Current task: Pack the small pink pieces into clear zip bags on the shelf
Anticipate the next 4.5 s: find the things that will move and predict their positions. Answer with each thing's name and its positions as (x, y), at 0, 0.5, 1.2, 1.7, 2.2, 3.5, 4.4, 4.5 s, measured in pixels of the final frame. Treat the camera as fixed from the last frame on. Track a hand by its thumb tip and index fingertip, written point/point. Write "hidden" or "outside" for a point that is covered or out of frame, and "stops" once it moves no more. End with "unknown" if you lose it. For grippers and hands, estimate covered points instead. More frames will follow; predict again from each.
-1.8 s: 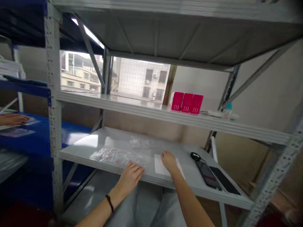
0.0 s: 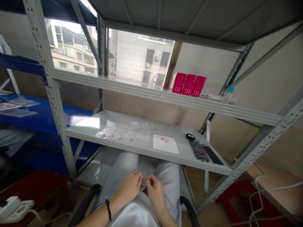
small clear zip bag: (143, 180) (145, 184) (141, 163) (144, 158) (136, 124) stops
small clear zip bag: (131, 138) (131, 138) (131, 138) (131, 138) (131, 138) (143, 148) (149, 166) (152, 167)
left hand: (143, 176)/(144, 182) (147, 178)/(146, 185) (145, 157)/(141, 153) (148, 155)/(147, 153) (137, 113)/(135, 112) (141, 145)/(141, 145) (146, 162)/(144, 156) (149, 164)/(150, 162)
right hand: (146, 178)/(146, 184) (148, 182)/(144, 186) (155, 167)/(151, 166) (153, 167)/(150, 167) (167, 128)/(168, 135) (160, 136)/(156, 136) (156, 168)/(155, 173) (155, 167)/(154, 173)

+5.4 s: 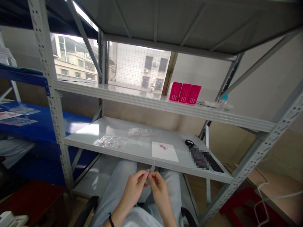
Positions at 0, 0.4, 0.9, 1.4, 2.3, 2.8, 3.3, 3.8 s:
small clear zip bag: (150, 173) (148, 176) (146, 176) (146, 177) (147, 192) (148, 192) (147, 184) (146, 178)
left hand: (149, 173)/(152, 175) (150, 176)/(153, 179) (148, 174)/(149, 178) (149, 176)/(149, 182) (149, 190)/(148, 200) (145, 192)/(147, 200) (143, 183)/(144, 188) (143, 180)/(145, 186)
right hand: (149, 176)/(147, 178) (150, 176)/(149, 175) (150, 176)/(146, 177) (149, 176)/(146, 178) (150, 188)/(148, 193) (149, 189)/(147, 197) (150, 182)/(148, 188) (150, 183)/(143, 183)

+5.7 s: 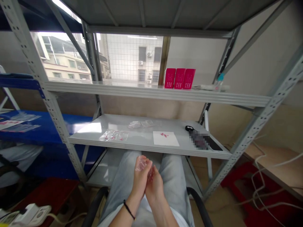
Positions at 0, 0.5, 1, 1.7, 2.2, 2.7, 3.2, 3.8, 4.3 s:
small clear zip bag: (143, 166) (132, 126) (132, 124) stops
small clear zip bag: (122, 137) (122, 137) (122, 137) (124, 138) (146, 154) (153, 170) (154, 174) (153, 163) (151, 170)
left hand: (152, 162)/(146, 159) (137, 123)/(137, 124) (129, 117)/(129, 118) (132, 145)/(132, 143) (144, 147)/(144, 147) (146, 168)/(145, 164) (154, 178)/(156, 173) (152, 164)/(155, 165) (147, 165)/(149, 169)
right hand: (151, 165)/(148, 163) (163, 163)/(164, 169) (169, 128)/(172, 134) (161, 130)/(161, 131) (152, 148)/(150, 152) (154, 172)/(153, 176) (155, 177)/(153, 181) (152, 167)/(151, 170) (154, 165)/(153, 169)

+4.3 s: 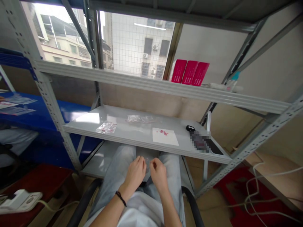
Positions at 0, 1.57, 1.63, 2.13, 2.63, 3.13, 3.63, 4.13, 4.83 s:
small clear zip bag: (148, 166) (141, 152) (138, 151) (124, 116) stops
small clear zip bag: (110, 127) (110, 127) (110, 127) (110, 126) (111, 125) (112, 124) (146, 168) (148, 174) (148, 156)
left hand: (143, 162)/(146, 166) (147, 152)/(147, 151) (143, 147)/(143, 146) (124, 114)/(121, 113) (111, 127)/(111, 127) (115, 119)/(116, 121) (143, 158)/(144, 162) (143, 167)/(145, 167) (147, 155)/(149, 160)
right hand: (151, 162)/(150, 167) (150, 158)/(146, 158) (151, 159)/(148, 159) (169, 127)/(170, 135) (162, 126)/(160, 128) (162, 120)/(160, 118) (150, 167)/(147, 172) (154, 171)/(152, 177) (148, 157)/(147, 162)

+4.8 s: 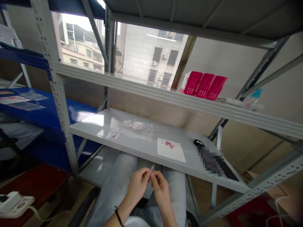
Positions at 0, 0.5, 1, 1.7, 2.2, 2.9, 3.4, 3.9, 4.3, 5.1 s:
small clear zip bag: (152, 172) (149, 181) (152, 182) (138, 171) (142, 173) (142, 170) (124, 120) (123, 123) stops
small clear zip bag: (114, 134) (114, 134) (114, 134) (114, 134) (114, 134) (114, 134) (114, 134) (119, 131) (117, 130) (156, 204)
left hand: (151, 170)/(153, 177) (145, 179)/(146, 185) (157, 193)/(154, 207) (141, 165)/(142, 164) (146, 171)/(143, 164) (144, 165)/(144, 163) (127, 114)/(126, 115) (118, 135)/(117, 133) (118, 132)/(119, 132) (141, 167)/(142, 167)
right hand: (152, 173)/(149, 179) (153, 184)/(150, 185) (156, 192)/(151, 187) (141, 175)/(138, 172) (154, 179)/(149, 178) (153, 185)/(154, 186) (170, 155)/(172, 165) unknown

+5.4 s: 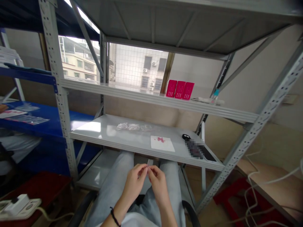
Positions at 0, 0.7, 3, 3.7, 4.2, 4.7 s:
small clear zip bag: (149, 165) (145, 166) (122, 130) (124, 134) stops
left hand: (149, 169)/(149, 166) (143, 165)/(145, 170) (127, 127)/(124, 128) (127, 135)/(127, 133) (124, 138)/(124, 130) (146, 155)/(149, 149)

